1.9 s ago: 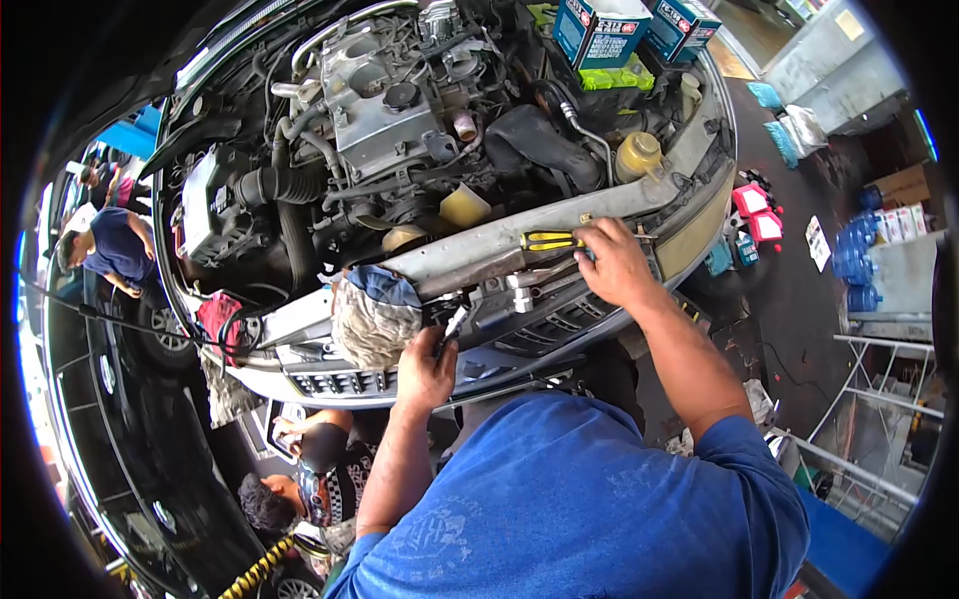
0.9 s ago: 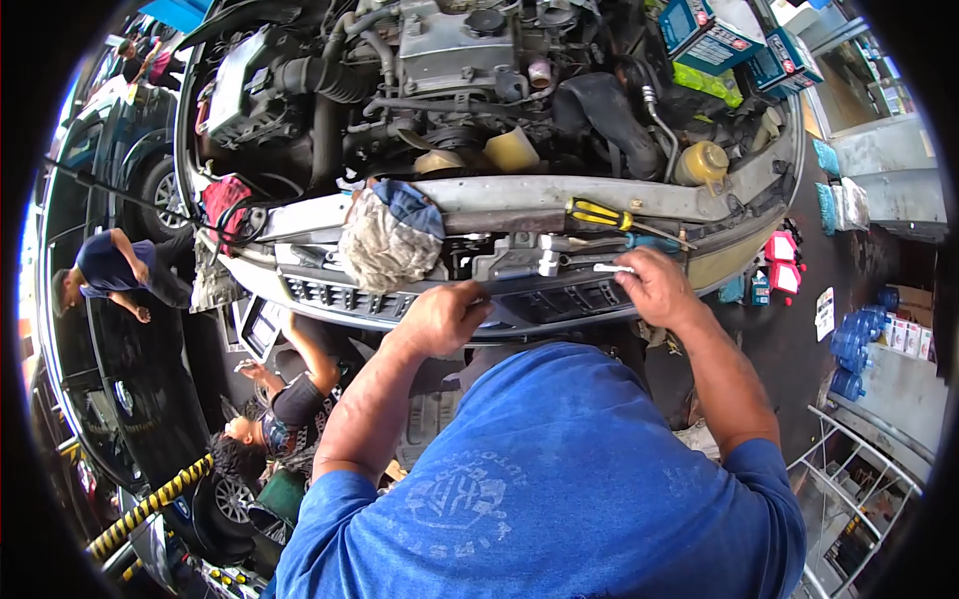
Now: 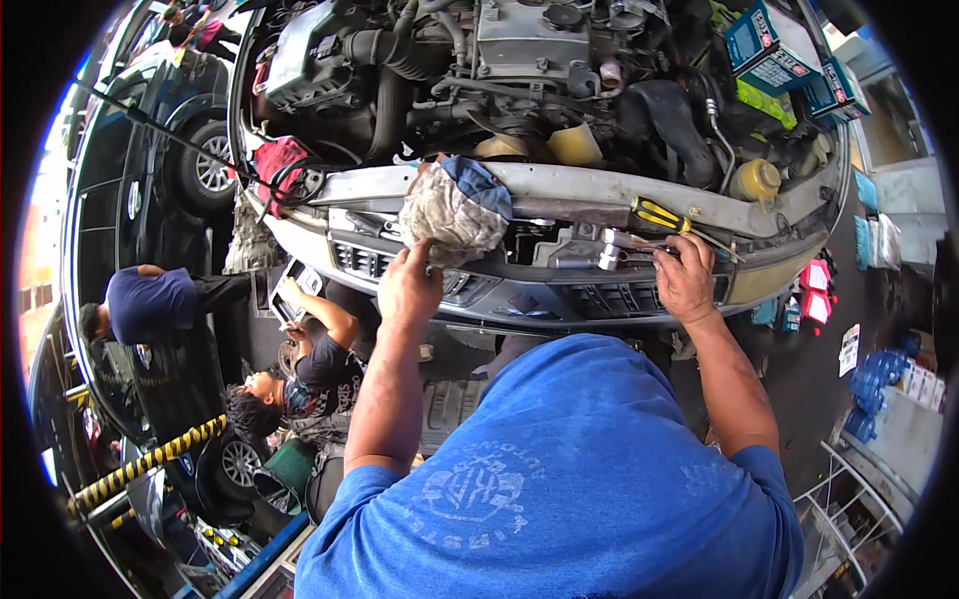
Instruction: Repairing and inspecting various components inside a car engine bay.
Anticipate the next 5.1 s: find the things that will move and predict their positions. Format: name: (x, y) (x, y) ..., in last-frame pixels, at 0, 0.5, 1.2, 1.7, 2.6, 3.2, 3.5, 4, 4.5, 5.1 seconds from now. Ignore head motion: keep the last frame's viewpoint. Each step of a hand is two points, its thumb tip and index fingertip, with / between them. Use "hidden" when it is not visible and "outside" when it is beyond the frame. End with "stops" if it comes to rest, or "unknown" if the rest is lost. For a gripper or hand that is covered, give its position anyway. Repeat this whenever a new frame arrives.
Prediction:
ratchet wrench with dark grip: hidden hidden hidden hidden (496, 247) (504, 253) (501, 250) (490, 241) (528, 226) (591, 133)
dirty white and blue rag: (456, 211) (453, 184) (469, 207) stops
left hand: (437, 265)/(429, 238) (408, 195)/(407, 195) (388, 249)/(394, 227) (400, 254)/(399, 249) (485, 258)/(478, 237) (450, 239)/(445, 215) (445, 238)/(443, 213) (459, 240)/(450, 209) (475, 183)/(508, 212) (558, 92)/(560, 106)
right hand: (662, 265)/(660, 253) (646, 252)/(645, 236) (569, 257)/(561, 239) (549, 261)/(534, 244) (525, 281)/(505, 239) (542, 263)/(500, 260) (540, 271)/(501, 259) (535, 278)/(510, 241) (587, 263)/(545, 210) (633, 169)/(595, 117)

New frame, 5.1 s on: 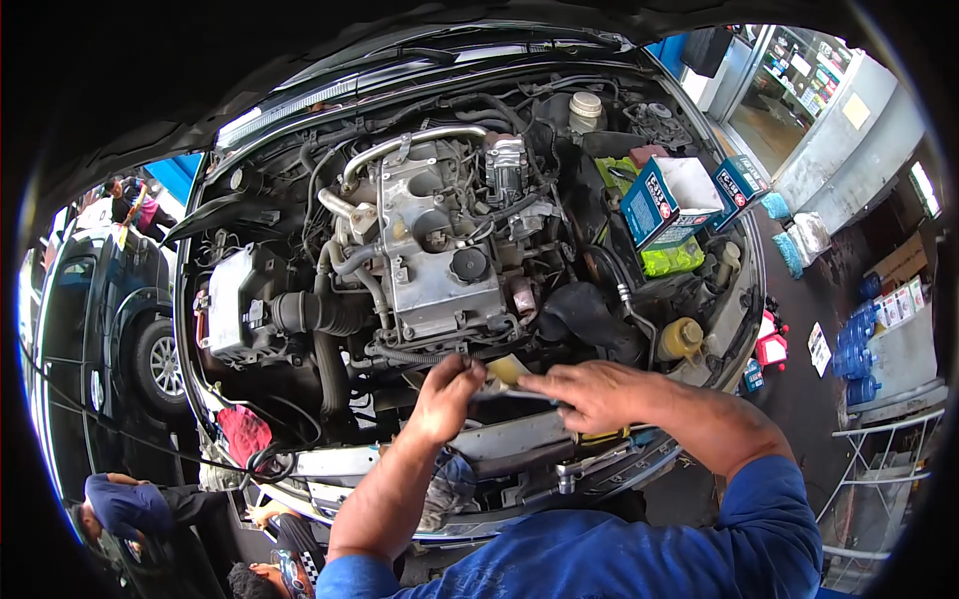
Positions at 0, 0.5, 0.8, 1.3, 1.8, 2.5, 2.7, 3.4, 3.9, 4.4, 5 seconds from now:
ratchet wrench with dark grip: (521, 394) (530, 216) (540, 133) (546, 131) (524, 137) (557, 147) (554, 139) (666, 303) (621, 470) (636, 440) (703, 463)
long chrome socket: hidden (483, 219) hidden hidden hidden hidden hidden hidden (602, 472) hidden hidden
left hand: (483, 364)/(487, 370) (466, 236)/(452, 231) (447, 268)/(420, 249) (444, 265)/(420, 250) (456, 267)/(429, 250) (445, 263)/(424, 249) (433, 267)/(412, 253) (423, 246)/(391, 234) (607, 489)/(601, 456) (397, 508)/(387, 493) (555, 509)/(556, 492)
right hand: (566, 412)/(521, 376) (548, 230)/(524, 195) (549, 147)/(539, 124) (563, 142)/(546, 122) (522, 150)/(530, 140) (545, 143)/(535, 134) (547, 141)/(527, 131) (631, 237)/(632, 169) (636, 481)/(628, 451) (634, 448)/(627, 414) (694, 442)/(700, 413)

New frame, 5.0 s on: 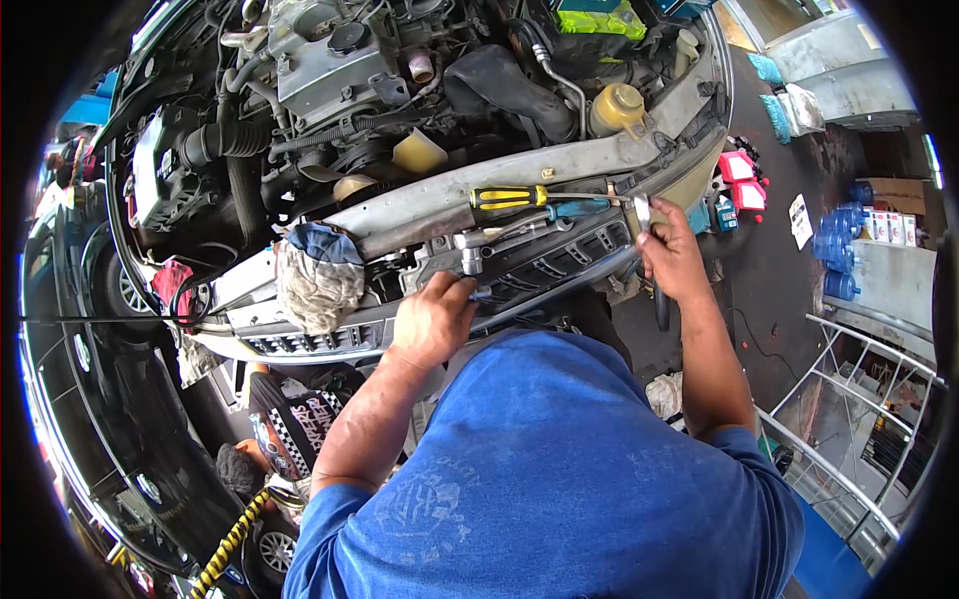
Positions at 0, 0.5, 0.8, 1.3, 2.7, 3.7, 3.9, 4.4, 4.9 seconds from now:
ratchet wrench with dark grip: (653, 262) (627, 270) (619, 257) (619, 238) (450, 108) outside outside outside outside
left hand: (469, 305)/(468, 283) (482, 309)/(478, 288) (545, 231)/(544, 209) (476, 221)/(462, 206) (361, 87)/(372, 97) (327, 40)/(274, 57) (326, 42)/(274, 58) (323, 49)/(270, 61) (324, 51)/(269, 60)
right hand: (639, 233)/(647, 200) (611, 267)/(612, 234) (603, 244)/(606, 212) (605, 217)/(614, 189) (446, 106)/(425, 59) outside outside outside outside

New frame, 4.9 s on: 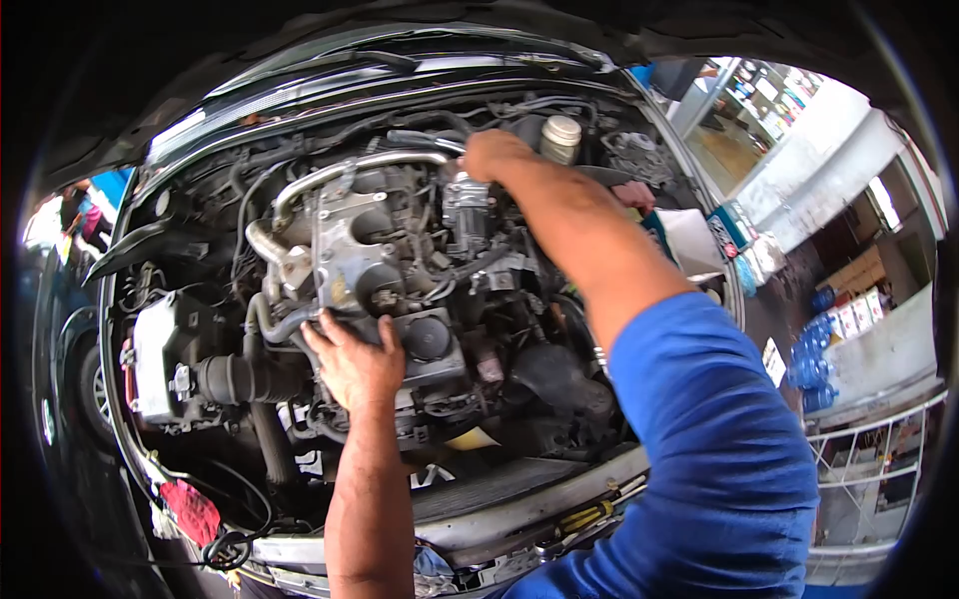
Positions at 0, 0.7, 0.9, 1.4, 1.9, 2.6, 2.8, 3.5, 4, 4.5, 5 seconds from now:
ratchet wrench with dark grip: (442, 145) (427, 199) (455, 212) (433, 172) (411, 163) (390, 205) (389, 178) (397, 180) (424, 172) (397, 163) (406, 165)
right hand: (458, 169)/(467, 163) (469, 188)/(463, 177) (474, 250)/(454, 217) (403, 189)/(396, 183) (385, 178)/(390, 161) (369, 244)/(370, 223) (368, 214)/(376, 194) (419, 191)/(436, 180) (423, 184)/(438, 175) (418, 168)/(438, 168) (428, 172)/(443, 166)

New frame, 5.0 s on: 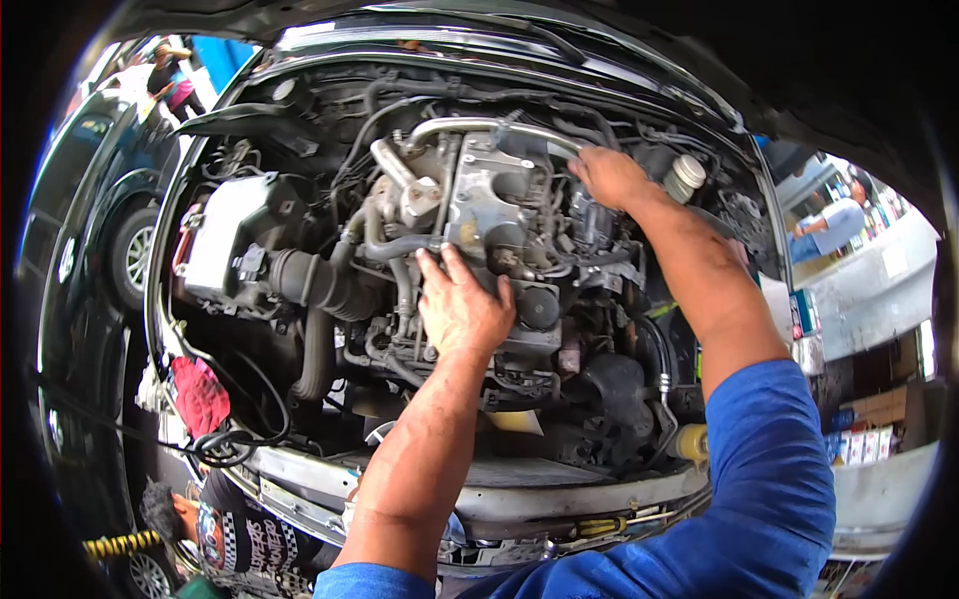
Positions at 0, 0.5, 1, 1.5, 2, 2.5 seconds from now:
ratchet wrench with dark grip: (551, 147) (550, 139) (534, 153) (541, 152) (527, 164) (651, 391)
left hand: (499, 282)/(436, 247) (488, 279)/(429, 244) (486, 279)/(425, 245) (492, 283)/(432, 248) (487, 282)/(425, 248) (467, 262)/(401, 232)
right hand: (572, 161)/(583, 162) (566, 159)/(575, 155) (560, 163)/(569, 161) (569, 173)/(576, 175) (567, 181)/(569, 164) (654, 387)/(664, 358)

